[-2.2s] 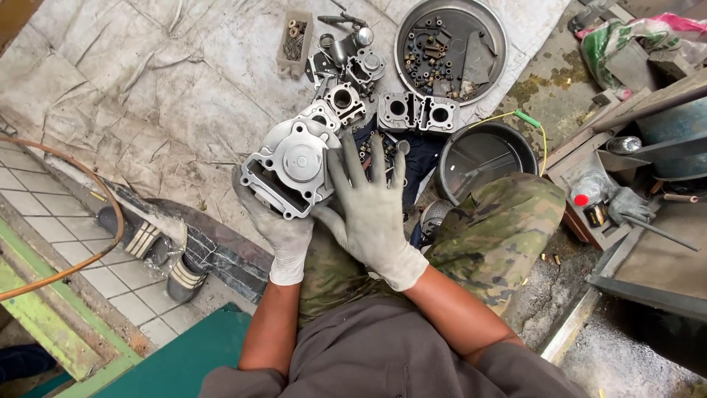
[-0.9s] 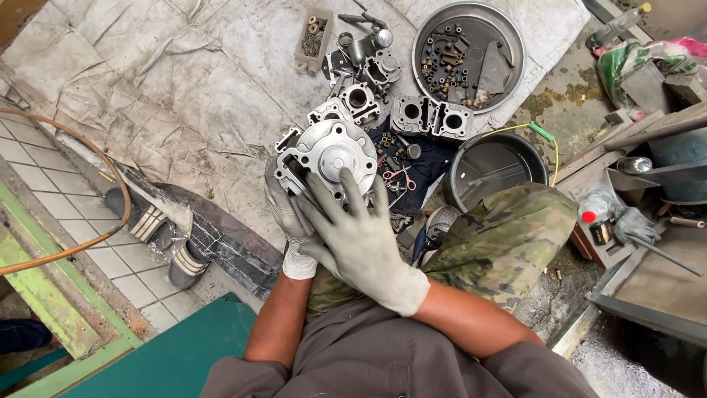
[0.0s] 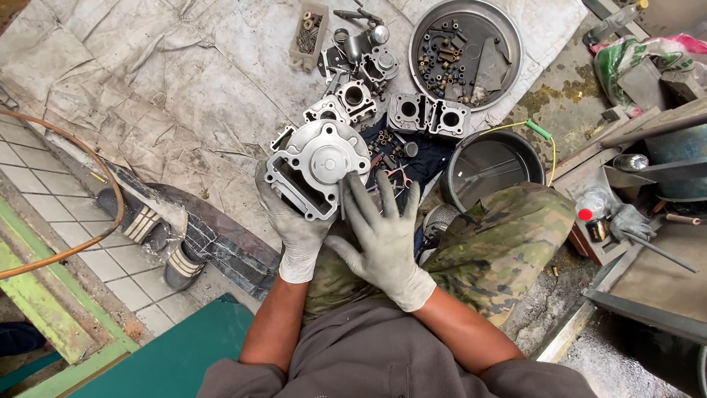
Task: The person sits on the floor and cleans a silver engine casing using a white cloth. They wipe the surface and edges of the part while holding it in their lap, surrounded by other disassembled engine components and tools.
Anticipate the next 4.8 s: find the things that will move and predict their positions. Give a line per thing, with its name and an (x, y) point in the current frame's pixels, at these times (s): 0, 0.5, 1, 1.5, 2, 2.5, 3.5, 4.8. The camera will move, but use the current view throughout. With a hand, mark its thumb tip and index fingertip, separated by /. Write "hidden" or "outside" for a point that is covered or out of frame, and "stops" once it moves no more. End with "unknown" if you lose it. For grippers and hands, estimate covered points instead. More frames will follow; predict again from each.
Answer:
left hand: (337, 187)/(260, 168) (335, 189)/(272, 172) (340, 179)/(267, 165) (346, 188)/(277, 171) (317, 189)/(273, 171) (324, 187)/(273, 170) (315, 192)/(271, 170) (326, 189)/(270, 171)
right hand: (326, 239)/(339, 190) (308, 252)/(327, 198) (349, 218)/(345, 194) (388, 159)/(383, 141) (312, 225)/(357, 165) (308, 231)/(355, 167) (301, 242)/(348, 179) (319, 202)/(364, 144)

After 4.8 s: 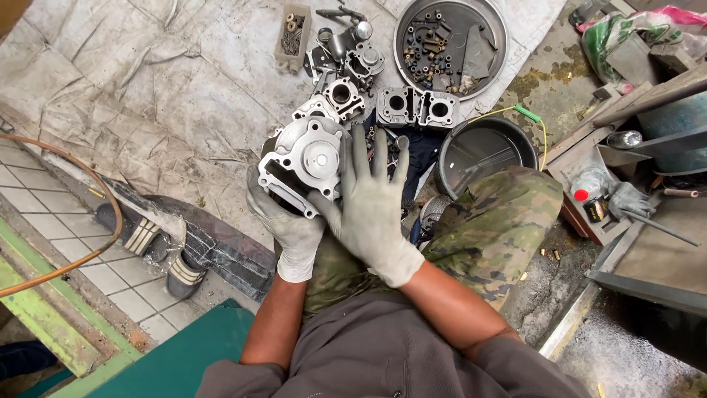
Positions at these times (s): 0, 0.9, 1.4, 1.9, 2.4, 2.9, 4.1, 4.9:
left hand: (312, 184)/(255, 169) (320, 189)/(255, 173) (311, 184)/(253, 173) (310, 183)/(257, 170) (328, 193)/(247, 163) (333, 193)/(251, 168) (334, 198)/(258, 165) (330, 189)/(244, 160)
right hand: (303, 196)/(344, 136) (301, 227)/(343, 165) (300, 199)/(344, 138) (305, 211)/(341, 147) (320, 220)/(331, 149) (320, 216)/(334, 148) (323, 212)/(334, 149) (313, 228)/(327, 169)

